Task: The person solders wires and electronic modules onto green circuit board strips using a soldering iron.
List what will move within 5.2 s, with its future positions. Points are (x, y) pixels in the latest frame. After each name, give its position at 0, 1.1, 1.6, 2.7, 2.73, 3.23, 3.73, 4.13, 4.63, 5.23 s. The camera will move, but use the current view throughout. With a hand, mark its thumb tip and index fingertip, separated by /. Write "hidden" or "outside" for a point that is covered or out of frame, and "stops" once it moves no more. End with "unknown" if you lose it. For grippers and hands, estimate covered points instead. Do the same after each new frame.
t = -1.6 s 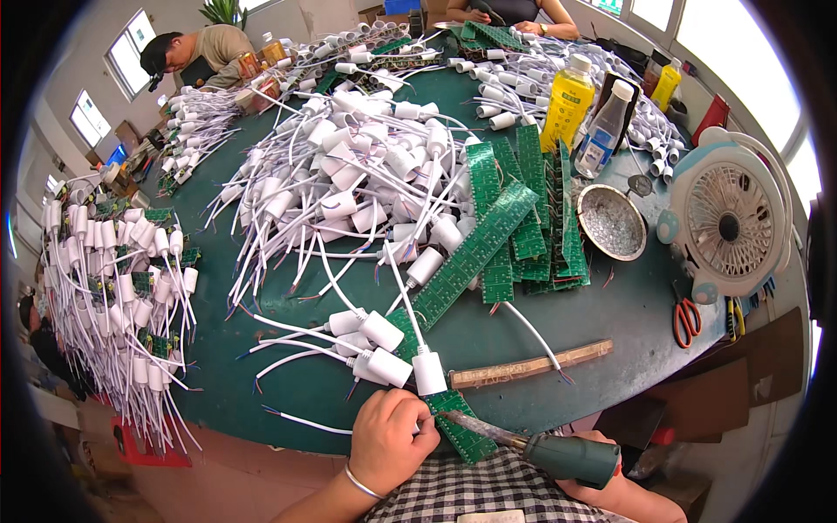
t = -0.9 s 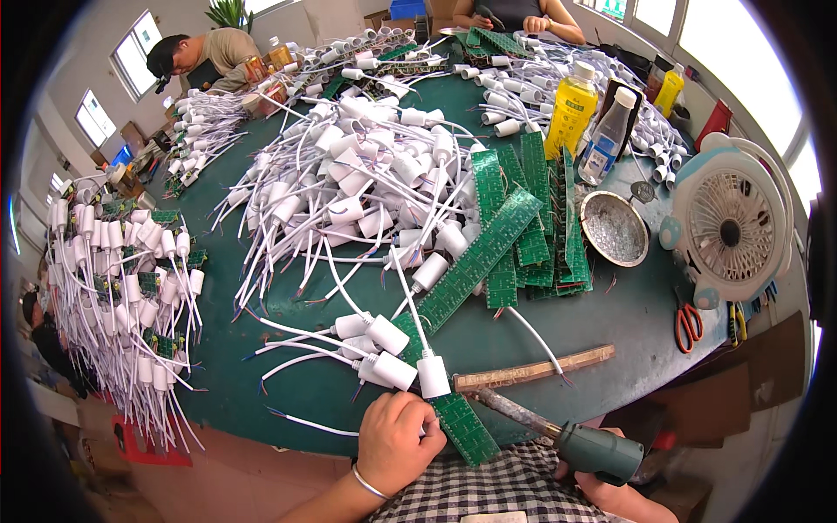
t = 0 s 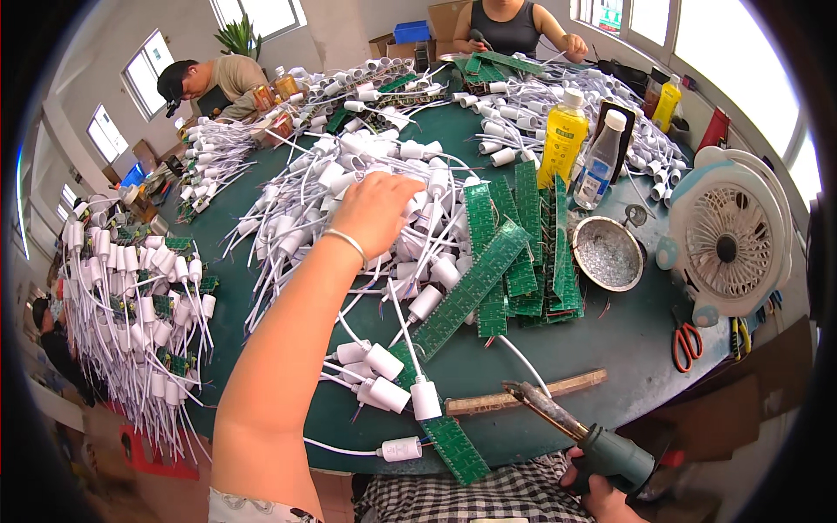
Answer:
green soldering gun: (603, 450) (590, 453) (588, 461) (550, 469) (549, 469) (566, 465) (565, 465) (565, 464) (566, 464) (576, 465)
white lamp socket with cable: (413, 201) (394, 478) (407, 455) stops
left hand: (400, 201)/(412, 181) (416, 484)/(422, 475) (419, 451)/(419, 439) (424, 446)/(426, 439) stops
right hand: (597, 469)/(577, 457) (587, 478)/(574, 451) (571, 481)/(572, 459) (550, 492)/(544, 475) (549, 491)/(543, 475) (561, 478)/(568, 453) (558, 483)/(566, 455) (559, 482)/(569, 453) (561, 482)/(572, 452) (568, 487)/(582, 454)

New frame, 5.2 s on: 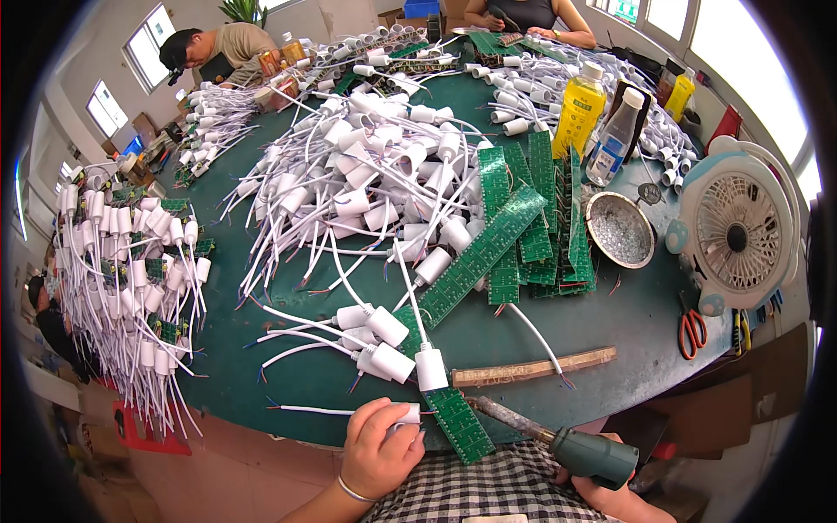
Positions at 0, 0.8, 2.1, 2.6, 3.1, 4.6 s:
green soldering gun: (579, 450) (573, 461) (555, 464) (615, 434) (593, 436) (566, 471)
white lamp socket with cable: (402, 437) (413, 433) (418, 439) stops
left hand: (417, 437)/(415, 427) (422, 432)/(421, 421) (425, 434)/(429, 427) (428, 433)/(429, 424) (427, 434)/(428, 425) (430, 436)/(432, 434)
right hand: (571, 473)/(586, 439) (569, 480)/(577, 451) (551, 490)/(550, 469) (604, 457)/(597, 436) (574, 464)/(575, 439) (556, 494)/(554, 476)

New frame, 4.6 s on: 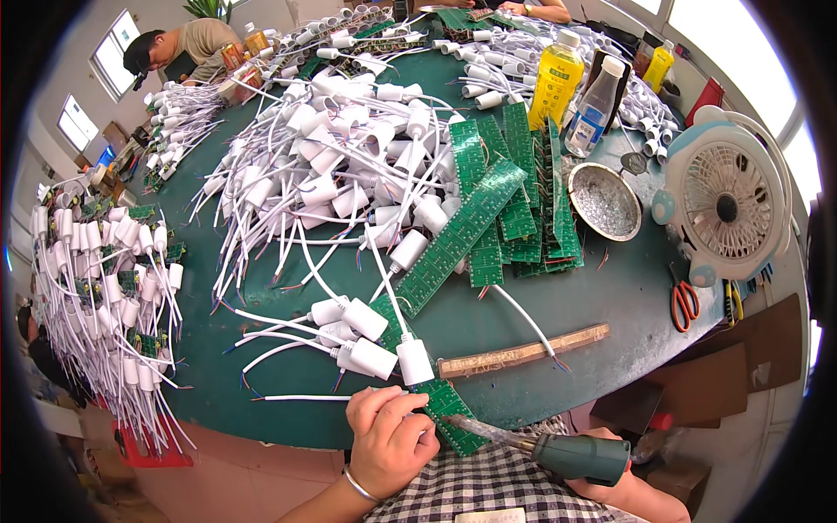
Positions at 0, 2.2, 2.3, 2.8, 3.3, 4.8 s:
green soldering gun: (566, 454) (782, 245) (746, 311) (668, 300) (652, 360) (590, 457)
white lamp socket with cable: hidden hidden hidden (320, 194) (360, 447) (413, 394)
left hand: (422, 428)/(423, 427) (423, 430)/(413, 422) (399, 387)/(387, 379) (320, 208)/(317, 175) (375, 458)/(371, 432) (430, 445)/(435, 438)
right hand: (559, 477)/(554, 459) (763, 267)/(759, 221) (738, 346)/(737, 293) (669, 337)/(660, 296) (648, 396)/(638, 352) (584, 480)/(584, 452)

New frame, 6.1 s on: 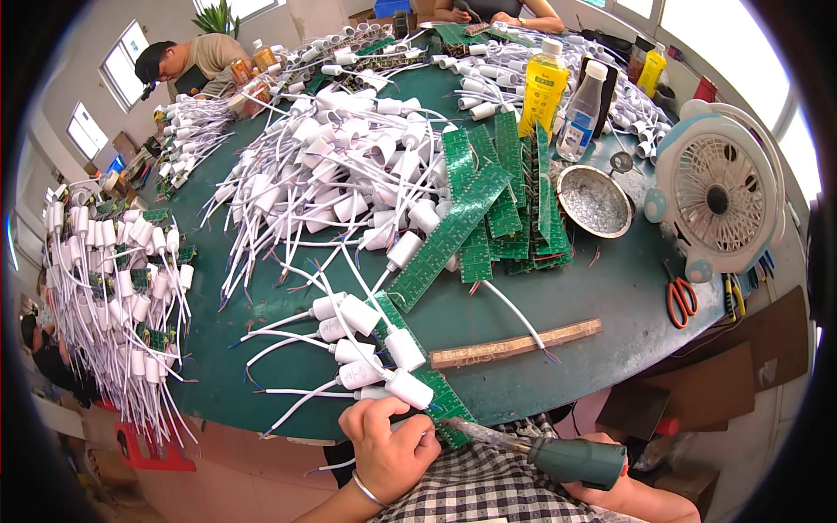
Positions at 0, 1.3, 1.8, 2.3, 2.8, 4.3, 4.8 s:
green soldering gun: (564, 459) (592, 434) (585, 438) (584, 440) (578, 453) (583, 440) (581, 437)
right hand: (559, 481)/(551, 465) (579, 456)/(572, 438) (577, 463)/(573, 435) (578, 469)/(577, 432) (570, 474)/(568, 452) (573, 461)/(575, 434) (572, 459)/(578, 428)

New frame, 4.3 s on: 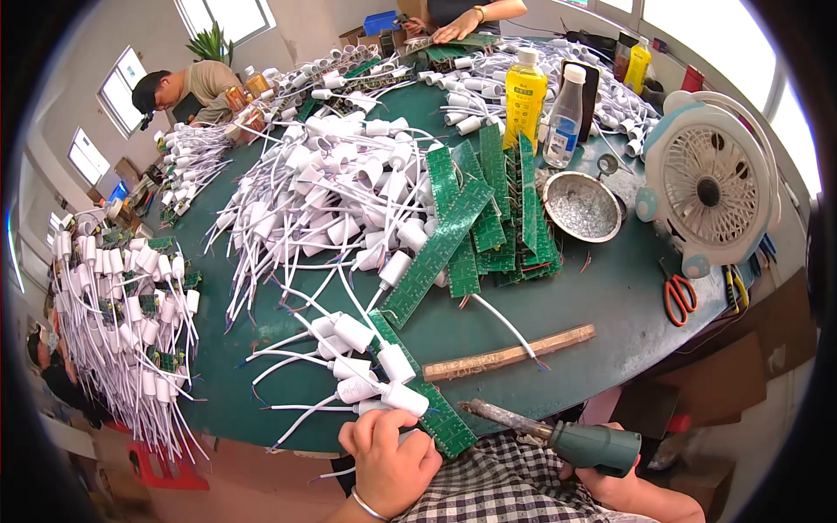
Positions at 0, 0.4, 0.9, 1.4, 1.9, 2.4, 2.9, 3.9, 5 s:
green soldering gun: (582, 443) (581, 440) (584, 439) (567, 450) (551, 455) (543, 454) (563, 443) (576, 427) (576, 421)
white lamp socket with cable: (404, 399) (404, 399) (398, 413) (395, 430) stops
white lamp socket with cable: hidden hidden hidden hidden hidden hidden hidden (335, 218) (391, 517)
left hand: (426, 448)/(426, 448) (423, 450)/(425, 444) (405, 429)/(421, 414) (407, 443)/(420, 427) (408, 441)/(417, 426) (407, 441)/(419, 427) (407, 439)/(419, 427) (343, 218)/(342, 211) (396, 519)/(406, 508)
right hand: (572, 464)/(574, 437) (572, 462)/(578, 432) (570, 465)/(573, 435) (562, 472)/(557, 448) (549, 476)/(543, 464) (543, 477)/(538, 459) (558, 469)/(553, 438) (565, 447)/(570, 424) (561, 448)/(559, 418)

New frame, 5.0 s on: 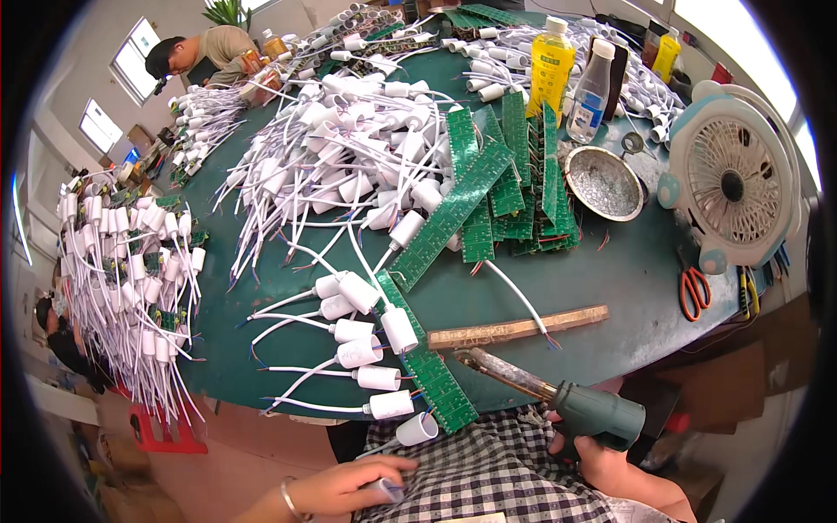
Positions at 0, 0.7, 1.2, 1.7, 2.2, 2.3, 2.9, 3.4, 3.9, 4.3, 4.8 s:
green soldering gun: (585, 408) (622, 414) (653, 402) (643, 422) (587, 448) (582, 452) (574, 454) (571, 456) (589, 443) (589, 446) (577, 452)
white lamp socket with cable: (385, 492) (455, 391) (448, 379) stops
left hand: (389, 493)/(401, 482) (433, 411)/(426, 396) (473, 464)/(478, 449) (439, 434)/(435, 414) (440, 428)/(438, 419) (439, 428)/(438, 423) (440, 425)/(434, 427) unknown
right hand: (566, 434)/(567, 402) (614, 441)/(603, 413) (647, 430)/(635, 410) (631, 447)/(622, 413) (579, 473)/(577, 455) (576, 475)/(572, 458) (570, 477)/(564, 457) (568, 480)/(563, 459) (585, 462)/(580, 441) (582, 468)/(578, 445) (572, 475)/(568, 457)

